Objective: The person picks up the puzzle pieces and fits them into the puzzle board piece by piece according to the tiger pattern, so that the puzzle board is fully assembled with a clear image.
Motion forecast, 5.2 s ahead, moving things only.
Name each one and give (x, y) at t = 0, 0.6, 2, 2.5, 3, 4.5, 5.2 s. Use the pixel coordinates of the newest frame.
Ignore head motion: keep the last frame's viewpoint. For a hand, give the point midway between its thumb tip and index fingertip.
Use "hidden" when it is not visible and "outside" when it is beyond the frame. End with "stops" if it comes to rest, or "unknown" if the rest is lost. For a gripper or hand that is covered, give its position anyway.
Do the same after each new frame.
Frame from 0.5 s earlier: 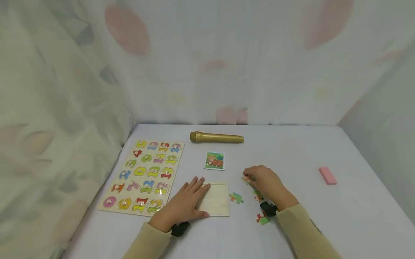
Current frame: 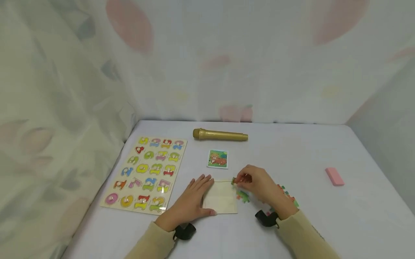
tiger face puzzle piece: (235, 181) (213, 193) stops
green and orange corner puzzle piece: hidden (258, 182) (216, 184) (210, 185) stops
green foliage edge puzzle piece: (243, 196) (243, 196) (243, 196) (243, 197) (242, 197) (218, 187) (214, 185)
left hand: (210, 197) (206, 194) (203, 187) (203, 188) (205, 191) stops
right hand: (233, 186) (210, 206) (214, 183) (207, 186) (240, 195) (216, 189) (213, 192)

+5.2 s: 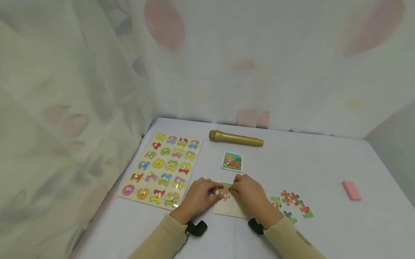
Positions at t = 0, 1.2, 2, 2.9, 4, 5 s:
light green corner puzzle piece: (276, 201) (276, 201) (276, 201) (276, 201) (242, 189) (222, 206)
right hand: (227, 193) (223, 199) (225, 200) (269, 203) (242, 188) (219, 214)

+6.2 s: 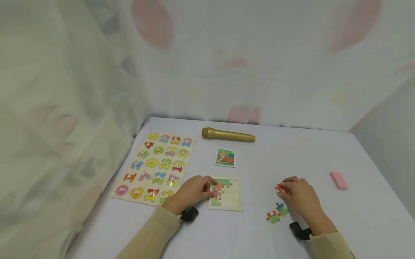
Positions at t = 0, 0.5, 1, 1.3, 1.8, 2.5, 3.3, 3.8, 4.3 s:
orange tiger body puzzle piece: (281, 189) (256, 186) (226, 190) (227, 190) (227, 191) (225, 193) stops
right hand: (276, 192) (252, 188) (222, 190) (223, 188) (223, 190) (222, 195) (223, 201) (221, 201) (286, 192)

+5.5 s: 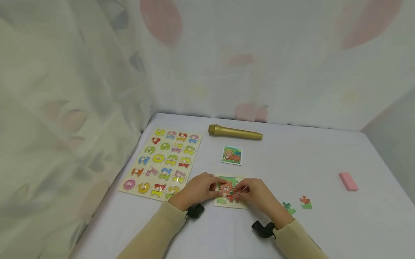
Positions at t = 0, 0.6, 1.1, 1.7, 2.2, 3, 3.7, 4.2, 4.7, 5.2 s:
orange and dark green puzzle piece: (236, 194) (242, 185) (238, 187) (237, 189) (241, 192) stops
teal and green corner puzzle piece: (289, 209) (289, 209) (289, 209) (289, 209) (289, 209) (278, 198) (242, 181) stops
right hand: (230, 196) (237, 185) (235, 189) (234, 191) (244, 195) (272, 198) (237, 178) (234, 181) (269, 219) (275, 226)

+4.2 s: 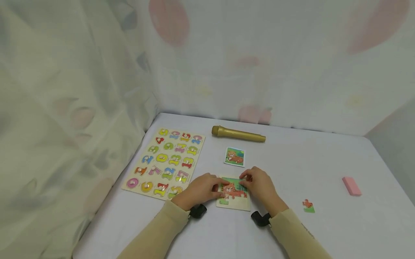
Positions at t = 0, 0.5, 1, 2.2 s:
right hand: (236, 182) (271, 221) (277, 229) unknown

